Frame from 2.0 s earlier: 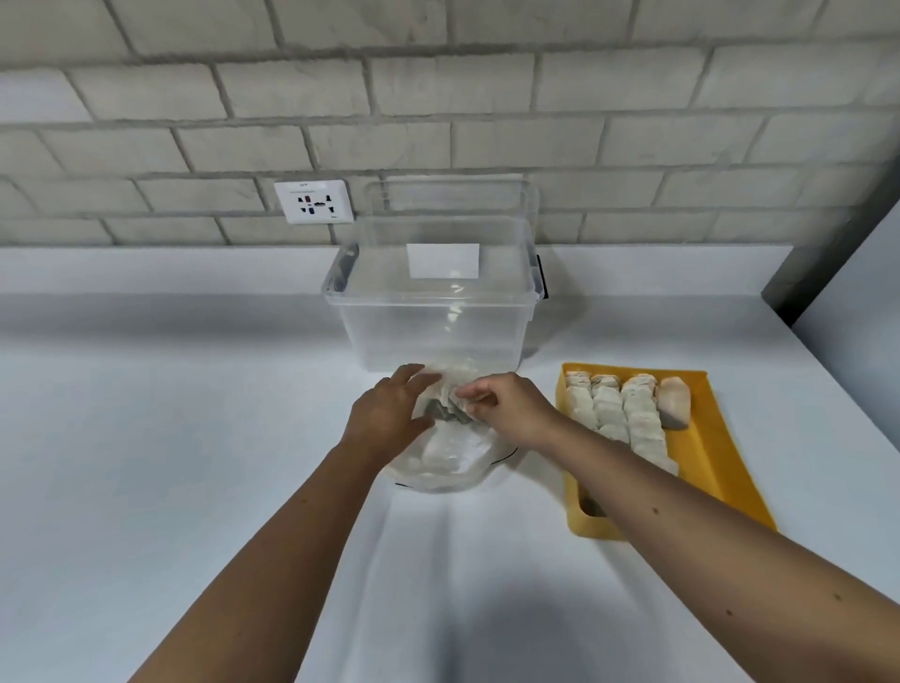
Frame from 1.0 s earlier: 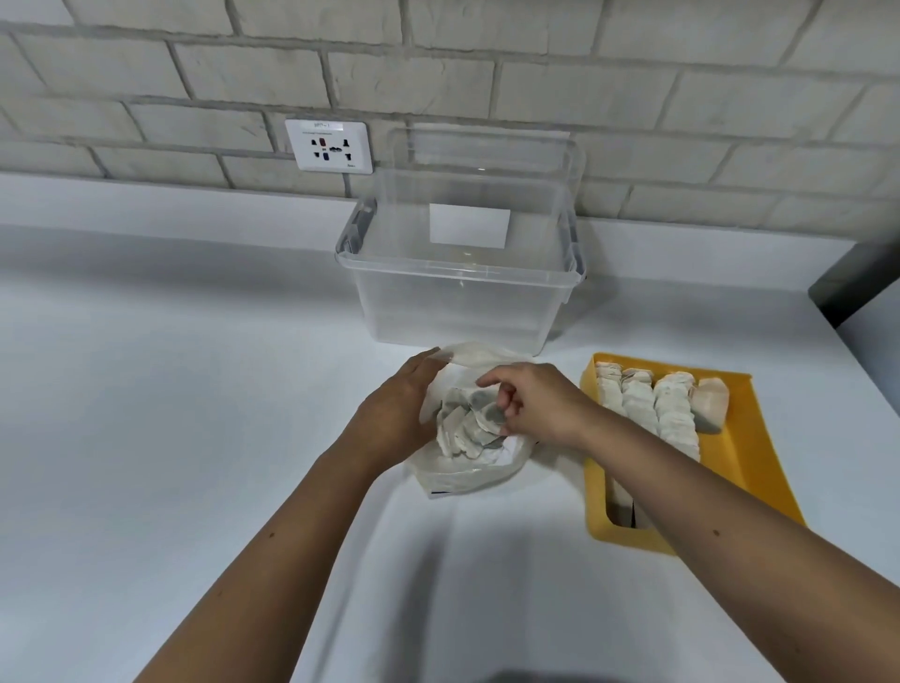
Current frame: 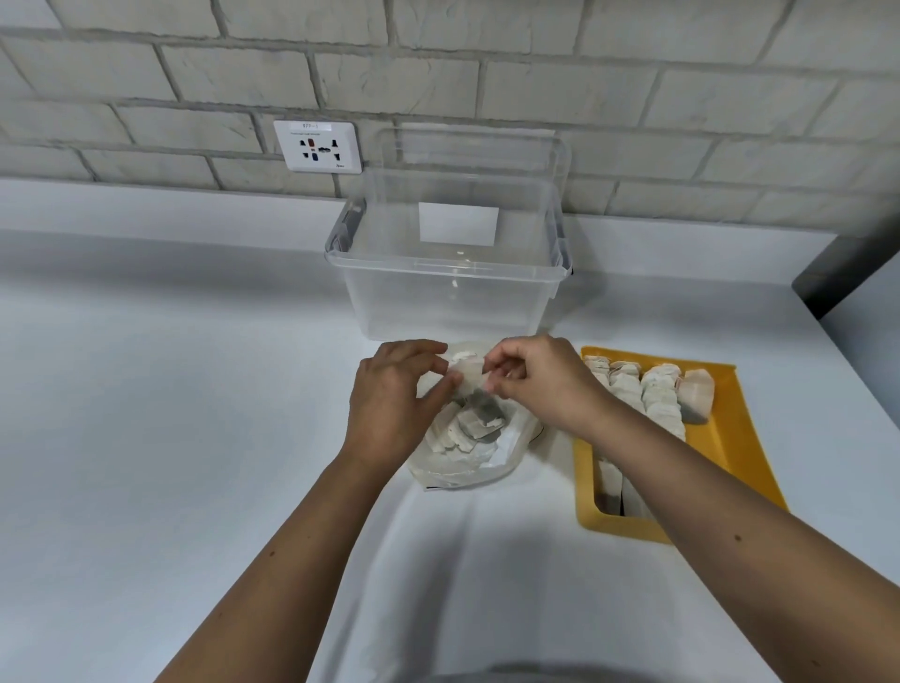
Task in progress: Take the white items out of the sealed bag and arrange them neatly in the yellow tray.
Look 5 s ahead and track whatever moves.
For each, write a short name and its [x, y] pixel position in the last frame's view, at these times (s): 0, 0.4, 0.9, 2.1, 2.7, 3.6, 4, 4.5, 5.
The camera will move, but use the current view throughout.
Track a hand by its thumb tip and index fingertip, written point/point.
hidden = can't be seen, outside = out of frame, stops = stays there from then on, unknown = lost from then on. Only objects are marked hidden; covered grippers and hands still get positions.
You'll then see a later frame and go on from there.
white tea bag: [468, 380] [450, 381] [443, 377] [437, 378] [437, 377] [480, 374] [595, 396] [662, 401] [659, 400]
white tea bag: hidden hidden hidden [469, 430] [476, 414] [513, 374] [676, 390] [715, 431] [691, 407]
left hand: [454, 375]/[447, 376] [439, 384]/[435, 395] [428, 370]/[435, 382] [428, 376]/[427, 381] [428, 376]/[427, 383] [472, 370]/[479, 377] [576, 385]/[570, 396] [638, 394]/[634, 405] [636, 394]/[626, 401]
right hand: [487, 384]/[481, 375] [480, 428]/[476, 406] [499, 379]/[490, 377] [475, 438]/[468, 416] [475, 405]/[477, 416] [499, 390]/[519, 392] [693, 383]/[699, 380] [722, 405]/[724, 402] [697, 380]/[710, 370]

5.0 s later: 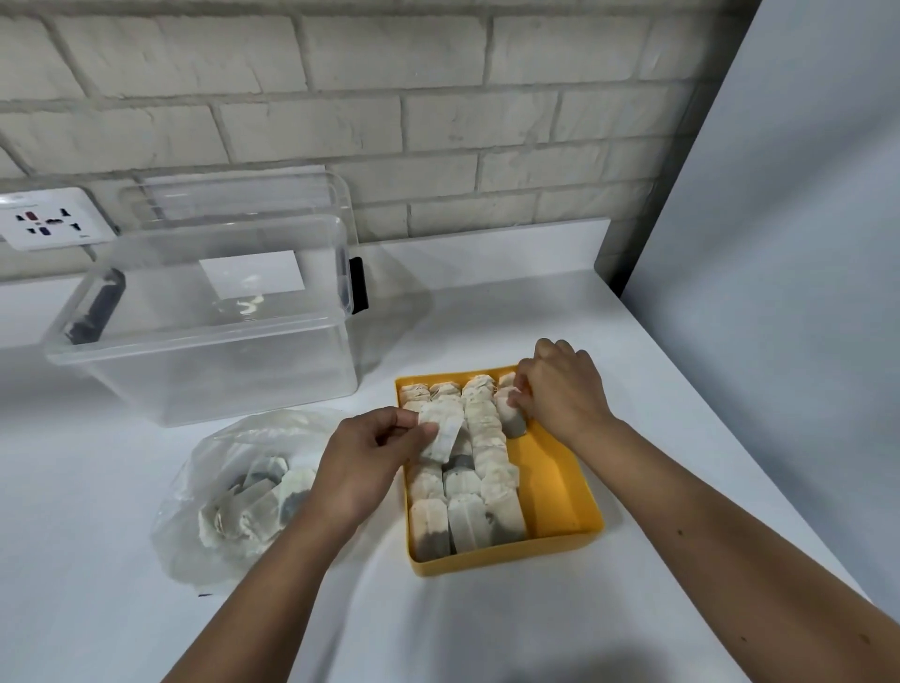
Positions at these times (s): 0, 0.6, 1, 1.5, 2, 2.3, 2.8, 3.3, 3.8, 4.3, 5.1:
white tea bag: [442, 430] [454, 434] [456, 436] [444, 431] [444, 433] [468, 439] [536, 452] [521, 430] stops
white tea bag: hidden [470, 428] [487, 421] [524, 432] [517, 419] [519, 434] [519, 434] hidden hidden hidden hidden
left hand: [433, 423]/[428, 432] [459, 425]/[441, 434] [463, 423]/[443, 436] [436, 421]/[434, 434] [436, 423]/[437, 437] [461, 423]/[462, 429] [406, 428]/[415, 426] [340, 428]/[352, 424] [247, 505]/[263, 489] [271, 544]/[266, 481] [211, 483]/[218, 492]
right hand: [507, 384]/[521, 370] [484, 404]/[488, 402] [497, 402]/[505, 398] [520, 406]/[526, 399] [497, 391]/[505, 377] [457, 421]/[465, 403] [525, 432]/[534, 425] [505, 408]/[513, 389] [300, 487]/[286, 479] [295, 520]/[299, 463] [256, 477]/[249, 462]

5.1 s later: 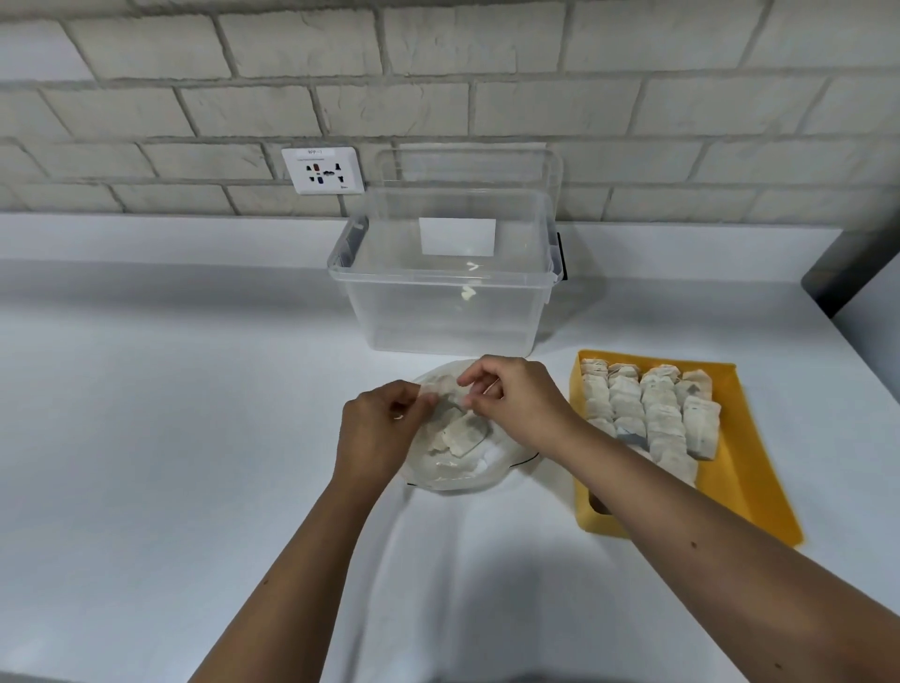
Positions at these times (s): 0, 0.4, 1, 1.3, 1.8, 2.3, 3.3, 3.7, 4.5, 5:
white tea bag: [442, 406] [413, 390] [449, 406] [445, 414] [391, 384] [426, 392] [406, 393] [419, 393] [405, 385] [402, 391]
white tea bag: hidden hidden hidden hidden hidden hidden hidden [476, 389] [448, 412] [446, 413]
left hand: [431, 395]/[433, 404] [403, 381]/[411, 398] [442, 398]/[461, 408] [436, 405]/[442, 408] [376, 380]/[386, 382] [415, 389]/[430, 395] [389, 389]/[399, 394] [400, 389]/[414, 394] [387, 381]/[396, 384] [384, 390]/[394, 393]
right hand: [463, 401]/[460, 387] [462, 440]/[462, 426] [471, 396]/[472, 393] [454, 395]/[459, 387] [438, 441]/[433, 418] [460, 401]/[468, 411] [429, 434]/[430, 421] [483, 383]/[492, 388] [482, 384]/[468, 387] [439, 437]/[442, 408]

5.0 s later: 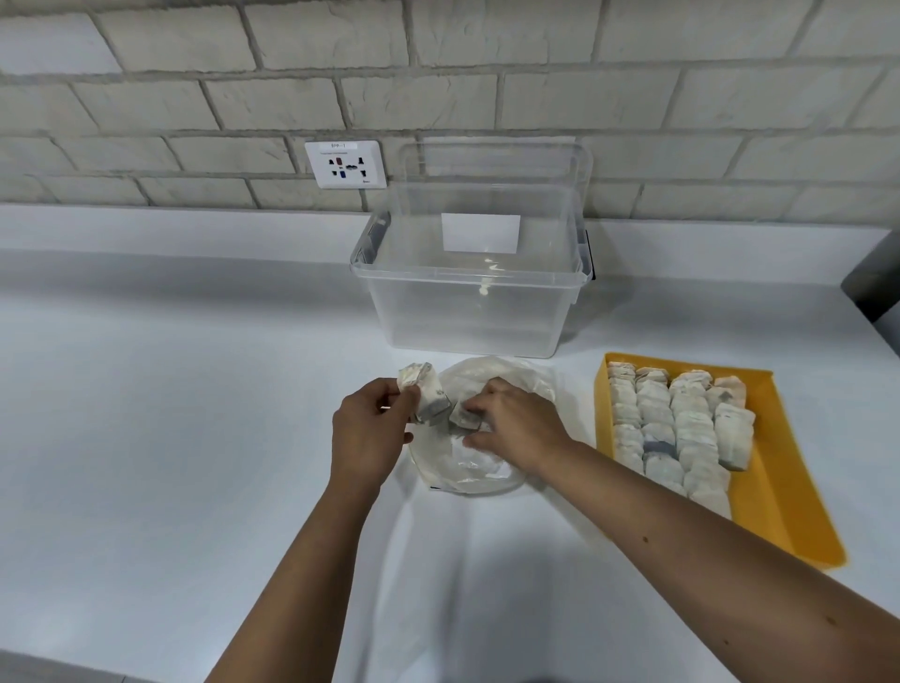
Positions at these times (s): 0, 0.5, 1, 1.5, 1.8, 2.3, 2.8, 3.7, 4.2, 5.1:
white tea bag: [425, 391] [431, 387] [526, 390] [669, 407] [679, 424] [675, 425] [689, 419] [677, 421] [669, 423] [693, 425]
white tea bag: [468, 414] [503, 392] [595, 396] [805, 460] [787, 472] [785, 452] [899, 457] [899, 457] [899, 457] hidden
white tea bag: hidden hidden hidden hidden hidden hidden [712, 432] [762, 484] [740, 464] [787, 476]
left hand: [406, 390]/[416, 393] [411, 385]/[424, 388] [506, 381]/[516, 388] [654, 395]/[650, 415] [666, 409]/[657, 427] [666, 413]/[654, 429] [693, 412]/[681, 427] [662, 402]/[655, 419] [659, 403]/[646, 425] [708, 426]/[677, 434]
right hand: [461, 438]/[463, 409] [506, 372]/[507, 380] [596, 374]/[592, 380] [784, 440]/[792, 437] [750, 445]/[756, 440] [739, 425]/[752, 415] [716, 410]/[731, 407] [752, 457]/[773, 457] [742, 452]/[765, 449] [741, 430]/[747, 415]

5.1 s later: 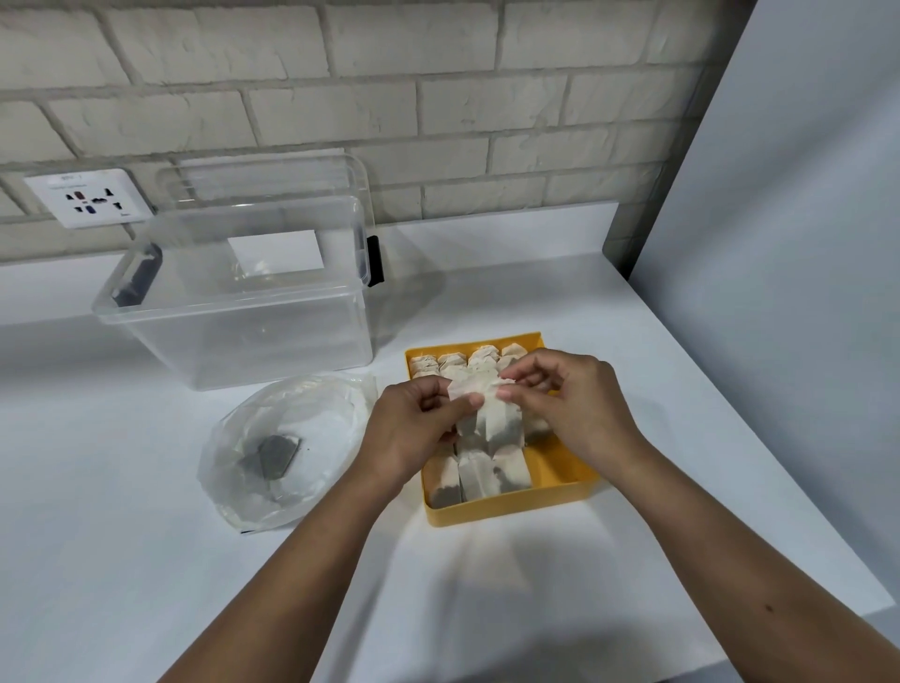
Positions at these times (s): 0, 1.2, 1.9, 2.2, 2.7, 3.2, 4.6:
white tea bag: [470, 399] [468, 408] [474, 408] [481, 406] [463, 398] [469, 416] [547, 453]
white tea bag: [498, 415] [536, 428] [540, 432] [540, 432] [540, 432] hidden hidden
white tea bag: hidden hidden [493, 420] [503, 419] [560, 461] [539, 440] hidden
left hand: [479, 396]/[462, 409] [460, 393]/[442, 408] [480, 397]/[466, 414] [493, 396]/[481, 410] [453, 387]/[460, 404] [467, 402]/[462, 408] [435, 406]/[439, 407]
right hand: [499, 393]/[502, 378] [529, 401]/[538, 397] [493, 394]/[505, 392] [507, 399]/[517, 384] [548, 436]/[556, 433] [529, 416]/[535, 407] [498, 414]/[501, 385]

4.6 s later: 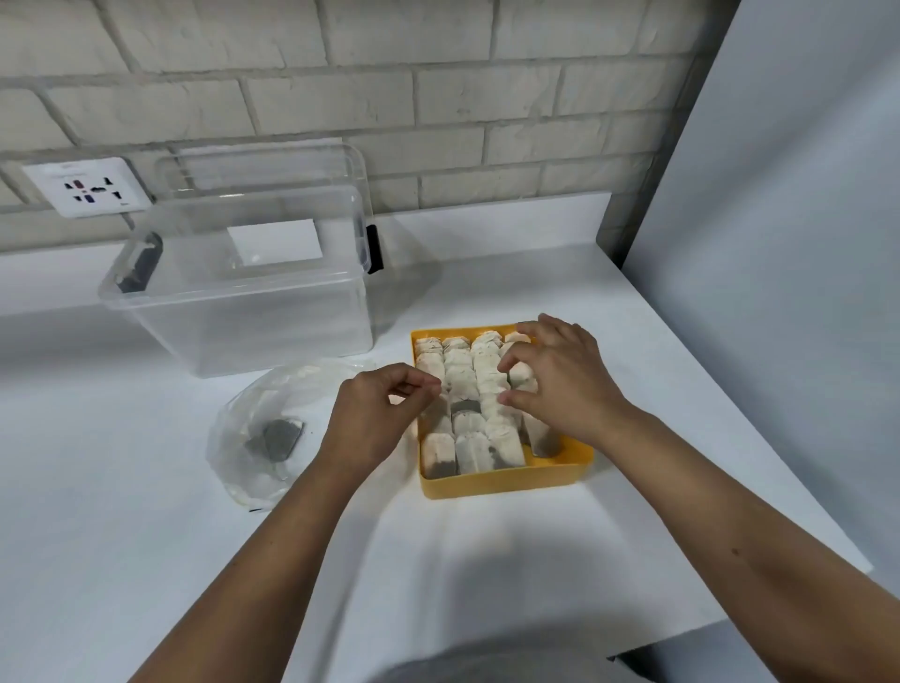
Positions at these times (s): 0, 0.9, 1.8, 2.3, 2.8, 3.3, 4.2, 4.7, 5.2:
white tea bag: hidden [264, 434] [279, 409] [255, 401] [199, 405] [185, 407] [335, 390] [458, 384] [465, 406]
white tea bag: hidden hidden [248, 437] [248, 437] [249, 435] [258, 428] [348, 401] [515, 401] [545, 442]
left hand: [435, 387]/[438, 387] [262, 472]/[245, 407] [243, 444]/[239, 391] [242, 387]/[252, 394] [210, 394]/[203, 399] [179, 397]/[181, 394] [335, 387]/[337, 400] [450, 365]/[452, 382] [462, 391]/[459, 401]
right hand: [495, 394]/[498, 367] [261, 443]/[283, 408] [284, 410]/[284, 399] [262, 396]/[257, 364] [269, 435]/[276, 427] [280, 438]/[292, 423] [346, 420]/[362, 403] [505, 387]/[515, 382] [532, 420]/[544, 417]

